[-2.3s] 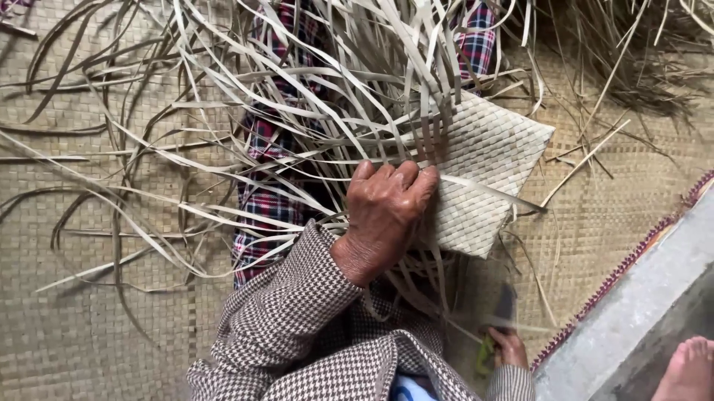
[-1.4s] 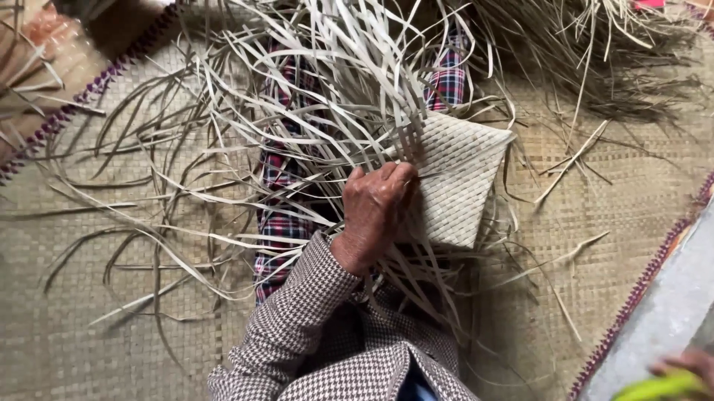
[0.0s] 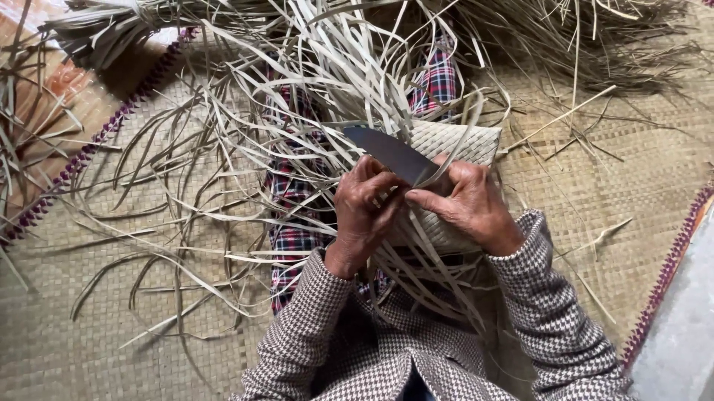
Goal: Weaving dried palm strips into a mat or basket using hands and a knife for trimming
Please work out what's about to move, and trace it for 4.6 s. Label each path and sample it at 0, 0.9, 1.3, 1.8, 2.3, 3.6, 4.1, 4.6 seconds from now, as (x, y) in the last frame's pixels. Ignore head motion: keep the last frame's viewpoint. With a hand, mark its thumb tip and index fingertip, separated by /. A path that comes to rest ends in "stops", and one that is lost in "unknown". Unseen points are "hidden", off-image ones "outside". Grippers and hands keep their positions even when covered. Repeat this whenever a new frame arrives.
green-handled knife: (424, 175) (443, 175) (486, 187) (445, 198) (491, 199) (368, 242) (417, 228) (391, 232)
partly woven palm basket: (446, 156) (455, 155) (442, 180) (442, 169) stops
left hand: (407, 186)/(403, 186) (413, 188)/(410, 185) (410, 188)/(407, 186) (426, 217)/(432, 214) (386, 212)/(383, 217) (347, 254)/(344, 263) (286, 243)/(288, 248) (344, 249)/(343, 259)
right hand: (410, 194)/(420, 186) (430, 192)/(437, 189) (470, 199)/(476, 193) (427, 210)/(443, 220) (476, 203)/(483, 209) (367, 245)/(371, 259) (417, 221)/(419, 238) (387, 232)/(393, 246)

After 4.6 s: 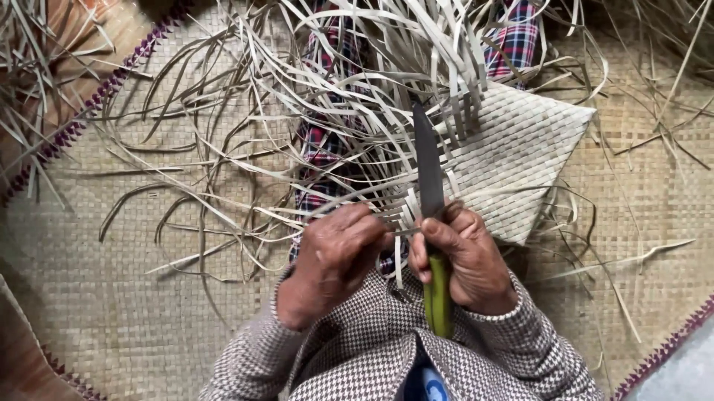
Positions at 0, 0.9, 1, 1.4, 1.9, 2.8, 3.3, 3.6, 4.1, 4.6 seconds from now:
green-handled knife: (433, 217) (452, 219) (469, 220) (436, 218) (592, 270) hidden hidden hidden hidden hidden
partly woven palm basket: (508, 156) (508, 156) (508, 156) (508, 156) (508, 156) (484, 155) (461, 147) stops
left hand: (377, 225)/(374, 235) (360, 235)/(353, 246) (320, 231)/(317, 243) (393, 228)/(395, 206) (222, 223)/(230, 233) (389, 182)/(388, 190) (377, 189)/(373, 201) (378, 192)/(378, 202) stops
right hand: (429, 216)/(433, 233) (450, 222)/(447, 235) (463, 219)/(458, 235) (434, 224)/(433, 235) (618, 238)/(603, 249) (527, 292)/(551, 280) (464, 193)/(509, 130) (445, 170)/(491, 116) stops

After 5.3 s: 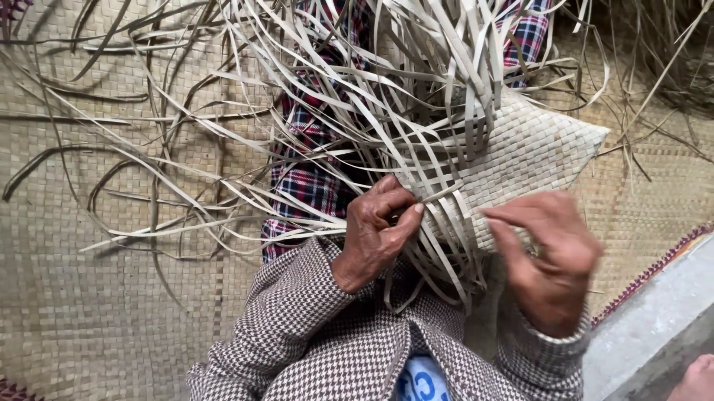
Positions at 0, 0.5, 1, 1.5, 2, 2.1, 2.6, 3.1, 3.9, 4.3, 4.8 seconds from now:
partly woven palm basket: (515, 165) (517, 165) (522, 177) (523, 174) (519, 171) (518, 168) (505, 171) (517, 159) (506, 175) (516, 163) (518, 156)
left hand: (420, 208)/(416, 218) (419, 209)/(424, 206) (419, 215)/(419, 222) (422, 203)/(419, 214) (423, 201)/(424, 207) (423, 200)/(426, 207) (413, 200)/(415, 205) (417, 209)/(422, 210) stops
right hand: (497, 208)/(500, 205) (426, 230)/(423, 225) (430, 266)/(432, 259) (475, 240)/(475, 242) (434, 238)/(436, 234) (438, 238)/(428, 231) (490, 274)/(455, 232) (421, 188)/(420, 178) (500, 311)/(492, 293) (438, 225)/(451, 224) (433, 206)/(421, 193)

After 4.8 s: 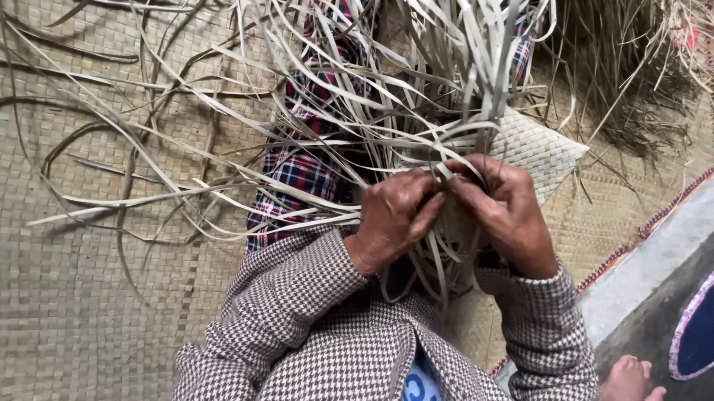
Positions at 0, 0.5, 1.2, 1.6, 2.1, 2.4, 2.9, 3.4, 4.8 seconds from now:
partly woven palm basket: (519, 156) (521, 154) (507, 167) (502, 172) (508, 166) (514, 154) (517, 151) (526, 149) (501, 180)
left hand: (441, 186)/(432, 192) (433, 192)/(425, 203) (435, 183)/(432, 194) (435, 179)/(429, 189) (439, 184)/(437, 188) (444, 186)/(437, 195) (449, 182)/(446, 170) (451, 186)/(440, 185) (454, 178)/(449, 173)
right hand: (455, 189)/(443, 177) (455, 171)/(451, 164) (474, 237)/(474, 222) (490, 245)/(505, 219) (453, 223)/(455, 227) (454, 176)/(449, 175) (479, 184)/(472, 180) (448, 175)/(450, 172) unknown

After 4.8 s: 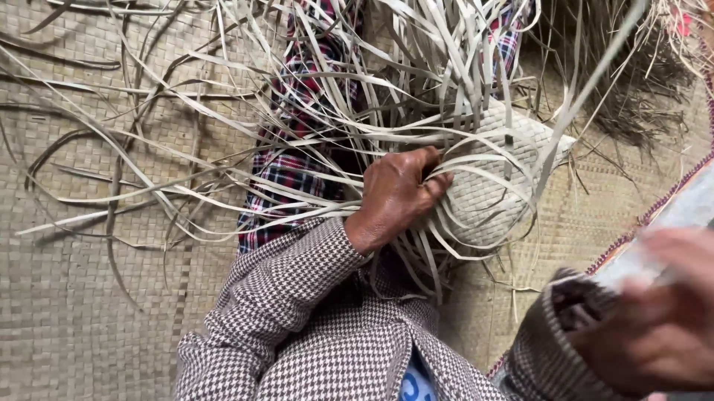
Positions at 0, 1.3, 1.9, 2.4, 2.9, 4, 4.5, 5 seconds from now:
partly woven palm basket: (496, 173) (509, 179) (520, 184) (522, 165) (528, 158) (522, 179) (500, 181) (500, 178)
left hand: (448, 173)/(443, 168) outside (394, 115)/(381, 147) (469, 187)/(458, 189) (472, 182)/(456, 146) (485, 183)/(466, 189) (329, 201)/(342, 245) (415, 175)/(396, 174)

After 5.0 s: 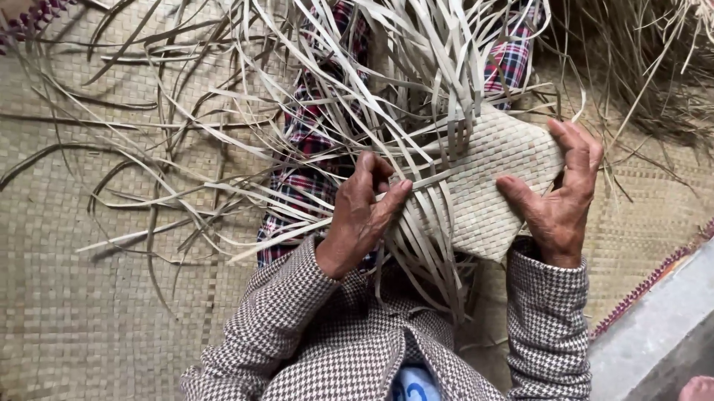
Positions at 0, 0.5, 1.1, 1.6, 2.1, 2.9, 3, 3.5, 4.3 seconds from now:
partly woven palm basket: (491, 178) (484, 172) (490, 160) (489, 162) (493, 169) (490, 167) (490, 167) (501, 162) (504, 156)
left hand: (405, 182)/(388, 181) (403, 197)/(398, 210) (409, 203)/(405, 212) (405, 197)/(406, 203) (414, 200)/(411, 210) (409, 191)/(410, 198) (409, 190)/(410, 197) (417, 194)/(413, 199) (412, 199)/(424, 183)
right hand: (491, 179)/(545, 123) (484, 178)/(539, 121) (465, 181)/(467, 181) (434, 214)/(431, 215) (440, 252)/(440, 253) (428, 227)/(434, 228) (430, 239)/(426, 237) (410, 176)/(399, 169) (415, 185)/(423, 190)

